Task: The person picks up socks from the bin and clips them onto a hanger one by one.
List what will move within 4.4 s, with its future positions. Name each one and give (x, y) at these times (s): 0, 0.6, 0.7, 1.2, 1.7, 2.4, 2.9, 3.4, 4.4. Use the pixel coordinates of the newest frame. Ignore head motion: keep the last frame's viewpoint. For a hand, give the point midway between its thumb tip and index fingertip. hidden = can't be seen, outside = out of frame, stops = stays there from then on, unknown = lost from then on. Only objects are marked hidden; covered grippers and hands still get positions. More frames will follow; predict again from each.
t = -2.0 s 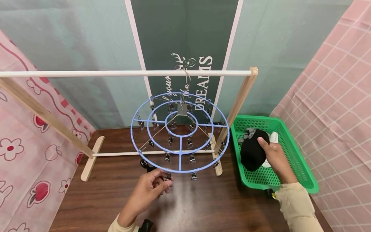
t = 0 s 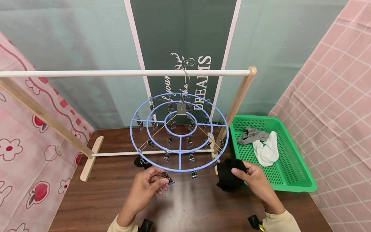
black sock: (230, 175) (217, 185) (215, 186) (203, 191) (197, 192) (190, 192) (186, 193) (181, 191) (180, 192)
right hand: (236, 169) (223, 181) (221, 183) (209, 190) (203, 192) (196, 192) (191, 191) (186, 188) (186, 191)

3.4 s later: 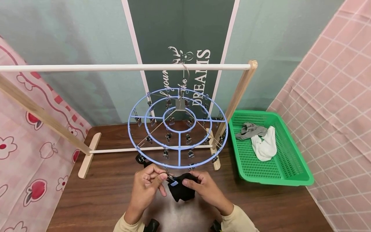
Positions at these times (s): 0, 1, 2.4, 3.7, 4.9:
black sock: (181, 188) (180, 189) (158, 178) (145, 173) (140, 165)
left hand: (169, 178) (172, 178) (157, 171) (147, 168) (149, 171)
right hand: (186, 185) (185, 188) (201, 189) (227, 172) (259, 139)

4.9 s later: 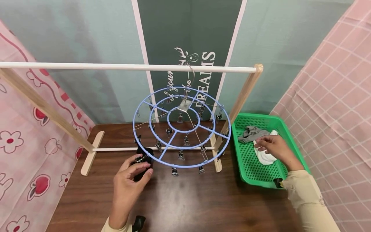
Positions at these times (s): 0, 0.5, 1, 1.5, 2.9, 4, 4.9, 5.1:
black sock: (144, 164) (147, 159) (147, 162) (147, 158) (145, 154) stops
white sock: (264, 153) (264, 153) (264, 153) hidden (261, 153) (255, 145) (257, 150) (254, 153)
left hand: (153, 169) (155, 170) (157, 171) (157, 170) (173, 168) (163, 171) stops
right hand: (263, 141) (271, 137) (267, 141) unknown

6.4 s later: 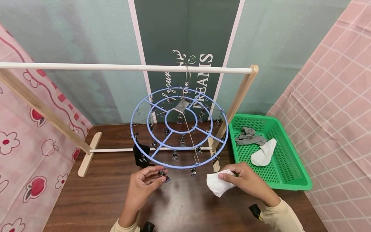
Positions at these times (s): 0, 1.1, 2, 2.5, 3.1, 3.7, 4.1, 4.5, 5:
white sock: (219, 183) (201, 189) (196, 190) (195, 189) (191, 190) (184, 192) (181, 192) (179, 192) (176, 193)
right hand: (224, 179) (206, 187) (200, 187) (199, 186) (196, 188) (187, 189) (185, 188) (182, 189) (178, 189)

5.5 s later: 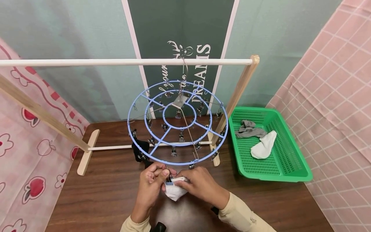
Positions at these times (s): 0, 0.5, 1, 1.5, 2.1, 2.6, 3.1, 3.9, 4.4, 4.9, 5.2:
white sock: (175, 189) (175, 189) (174, 189) (174, 190) (173, 190) (173, 190) (173, 189) (169, 184) (165, 184) stops
left hand: (171, 173) (170, 173) (170, 173) (169, 172) (168, 172) (168, 173) (167, 173) (163, 171) (160, 170) stops
right hand: (181, 185) (179, 185) (178, 185) (178, 184) (177, 185) (177, 186) (181, 186) (203, 179) (234, 160) (255, 152) (263, 148)

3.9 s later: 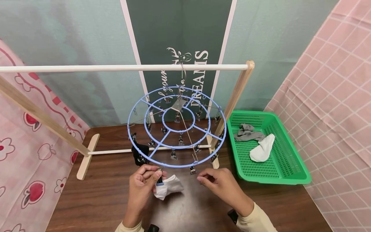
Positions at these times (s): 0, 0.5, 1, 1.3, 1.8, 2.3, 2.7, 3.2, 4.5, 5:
white sock: (168, 187) (165, 186) (165, 185) (164, 185) (163, 185) (162, 185) (160, 183) (161, 176) (161, 175) (161, 180)
left hand: (162, 173) (159, 173) (159, 174) (158, 174) (157, 174) (155, 173) (154, 173) (154, 176) (153, 178) (154, 174)
right hand: (202, 181) (232, 162) (254, 154) (261, 150) (272, 142) (279, 136) (281, 135) (278, 138) (276, 143) (272, 146)

